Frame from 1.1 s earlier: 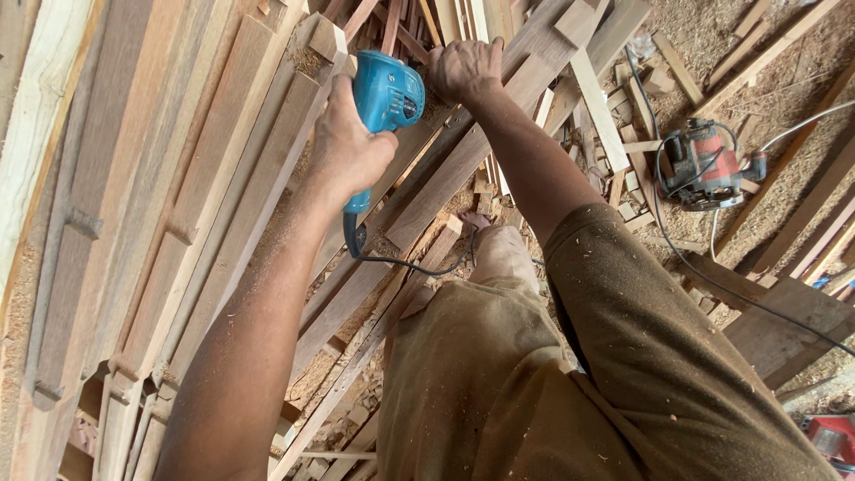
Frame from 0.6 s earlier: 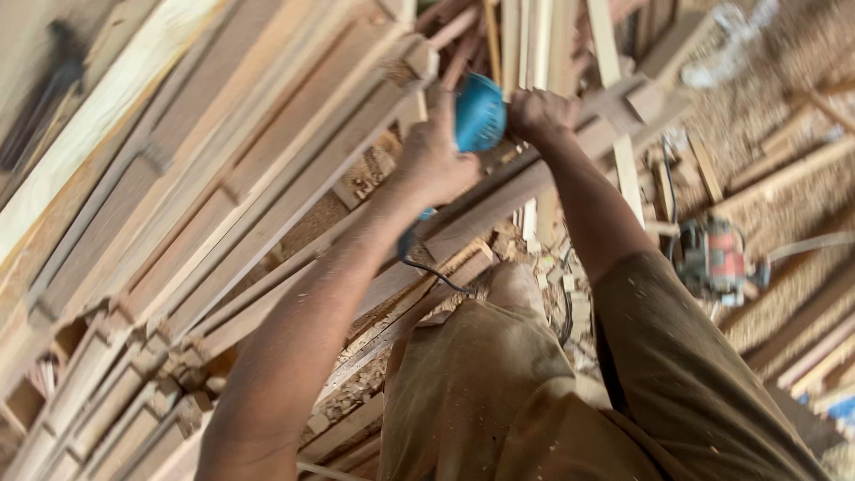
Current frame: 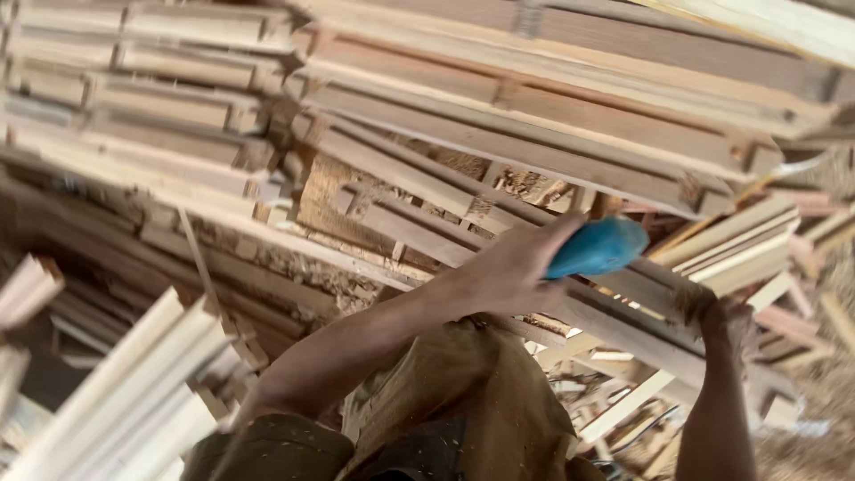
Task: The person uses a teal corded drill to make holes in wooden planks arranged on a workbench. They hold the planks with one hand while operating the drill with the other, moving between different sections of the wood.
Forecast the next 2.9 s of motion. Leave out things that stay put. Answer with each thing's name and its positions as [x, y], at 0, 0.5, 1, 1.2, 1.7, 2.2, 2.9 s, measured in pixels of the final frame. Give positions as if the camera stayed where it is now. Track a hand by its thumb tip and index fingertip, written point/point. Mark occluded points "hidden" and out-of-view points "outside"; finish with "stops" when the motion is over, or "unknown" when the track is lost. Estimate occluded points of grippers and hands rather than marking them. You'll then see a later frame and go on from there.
teal corded drill: [594, 250] [293, 265] [250, 307] [261, 306] [267, 294] [226, 294] [177, 297]
long notched wooden plank: [486, 208] [486, 208] [490, 214] [479, 208] [476, 209] [528, 213] [263, 65]
left hand: [567, 285]/[597, 225] [302, 305]/[266, 265] [265, 333]/[233, 310] [278, 337]/[242, 310] [284, 320]/[257, 298] [238, 319]/[219, 304] [182, 314]/[173, 312]
right hand: [735, 284]/[730, 308] [496, 189]/[517, 189] [451, 179]/[476, 184] [458, 184]/[488, 161] [459, 183]/[489, 179] [484, 170]/[516, 184] [187, 29]/[240, 42]

